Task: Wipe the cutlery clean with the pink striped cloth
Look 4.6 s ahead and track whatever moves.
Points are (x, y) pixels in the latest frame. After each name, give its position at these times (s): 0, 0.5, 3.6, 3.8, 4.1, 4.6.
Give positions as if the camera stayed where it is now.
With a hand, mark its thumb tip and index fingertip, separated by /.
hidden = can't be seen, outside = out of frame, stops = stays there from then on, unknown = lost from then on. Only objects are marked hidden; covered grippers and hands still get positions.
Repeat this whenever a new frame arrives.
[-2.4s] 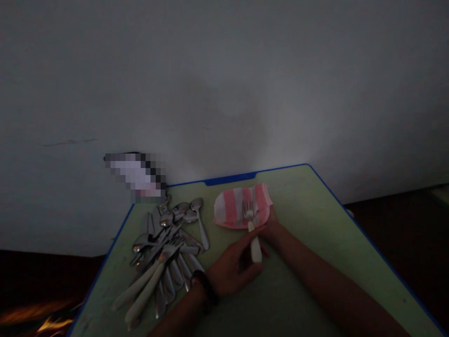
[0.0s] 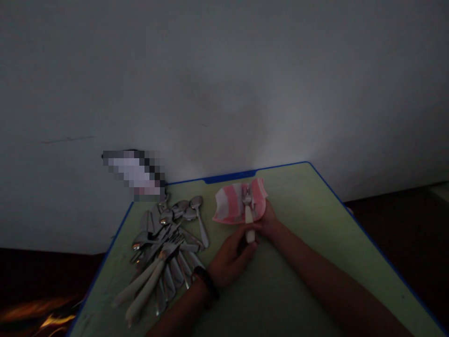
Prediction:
white-handled fork: (249, 215) (250, 219) (249, 224) (249, 223) (245, 221) (247, 225)
left hand: (257, 246)/(260, 230) (252, 249)/(263, 231) (260, 249)/(258, 237) (261, 250)/(257, 238) (250, 240)/(250, 234) (245, 235)/(251, 229)

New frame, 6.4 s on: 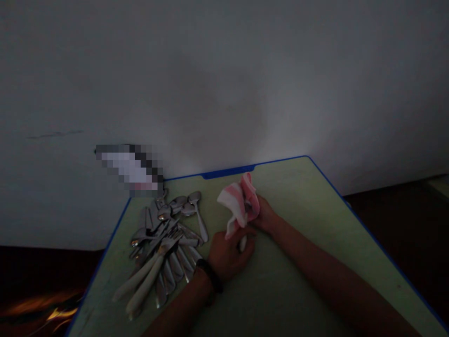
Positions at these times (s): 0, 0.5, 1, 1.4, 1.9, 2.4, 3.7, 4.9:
pink and white striped cloth: (239, 201) (240, 197) (241, 192) (238, 195) (238, 192) (239, 194) hidden (226, 205)
white-handled fork: (244, 234) (243, 239) (241, 219) (239, 216) (239, 202) hidden (233, 206) (237, 222)
left hand: (251, 240)/(255, 236) (248, 241)/(254, 236) (242, 234)/(252, 234) (241, 229)/(248, 225) (236, 223)/(243, 209) unknown

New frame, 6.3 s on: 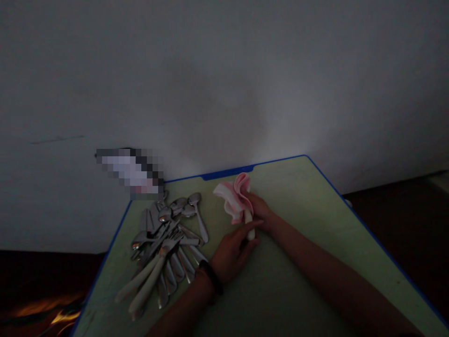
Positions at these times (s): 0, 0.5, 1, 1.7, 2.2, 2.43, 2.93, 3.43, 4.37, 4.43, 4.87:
pink and white striped cloth: (235, 197) hidden hidden (237, 195) (231, 198) (227, 202) (231, 203) (234, 204) (229, 208) (228, 208) (232, 194)
white-handled fork: (248, 218) (247, 221) (242, 206) (245, 211) (245, 215) (245, 221) (246, 222) (247, 219) (245, 225) (245, 226) (239, 207)
left hand: (256, 241)/(261, 224) (253, 236)/(259, 229) (247, 230)/(253, 220) (250, 233)/(255, 227) (250, 234)/(258, 228) (251, 234)/(258, 228) (254, 237)/(260, 233) (254, 240)/(261, 237) (253, 240)/(261, 237) (254, 240)/(261, 238) (238, 225)/(246, 218)

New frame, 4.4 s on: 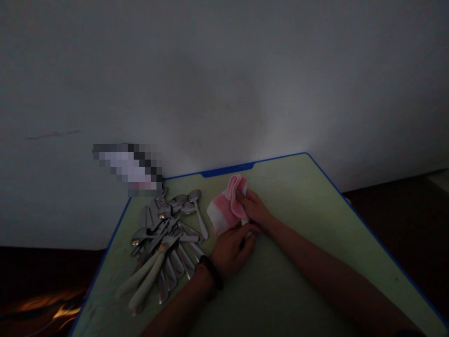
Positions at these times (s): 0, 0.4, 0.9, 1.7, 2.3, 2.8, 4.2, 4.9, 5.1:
pink and white striped cloth: (228, 205) (232, 191) (227, 199) (228, 205) (229, 210) (232, 211) (236, 229) (235, 214) (222, 216)
white-handled fork: (245, 223) (239, 204) (237, 204) (240, 223) (245, 219) (245, 218) (223, 188) (210, 187) hidden
left hand: (253, 237)/(261, 235) (238, 222)/(246, 215) (242, 224)/(249, 219) (222, 189)/(223, 189) (219, 195)/(219, 198) (227, 199)/(225, 201) (224, 188)/(218, 198) (203, 176)/(213, 197) (201, 177)/(207, 194)
right hand: (237, 191)/(232, 196) (249, 181)/(238, 179) (239, 191)/(233, 195) (234, 195)/(231, 201) (236, 195)/(233, 195) (236, 194)/(234, 195) (228, 199)/(229, 213) (231, 195)/(227, 213) (215, 204)/(200, 208)

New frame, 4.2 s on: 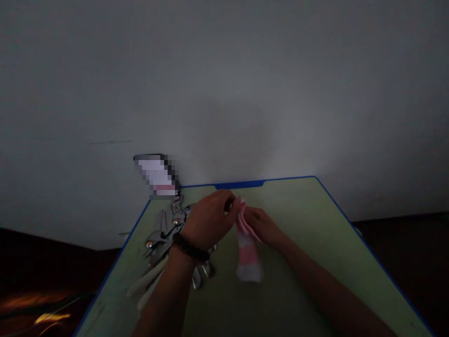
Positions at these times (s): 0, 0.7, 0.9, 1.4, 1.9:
pink and white striped cloth: (248, 242) (253, 225) (243, 226) (247, 229) (268, 252)
left hand: (242, 203)/(234, 211) (232, 191)/(233, 209) (230, 192)/(228, 206) (234, 192)/(233, 212) (248, 207)/(236, 224)
right hand: (243, 213)/(242, 226) (252, 209)/(246, 224) (240, 215)/(225, 217) (248, 216)/(242, 227) (245, 222)/(248, 229)

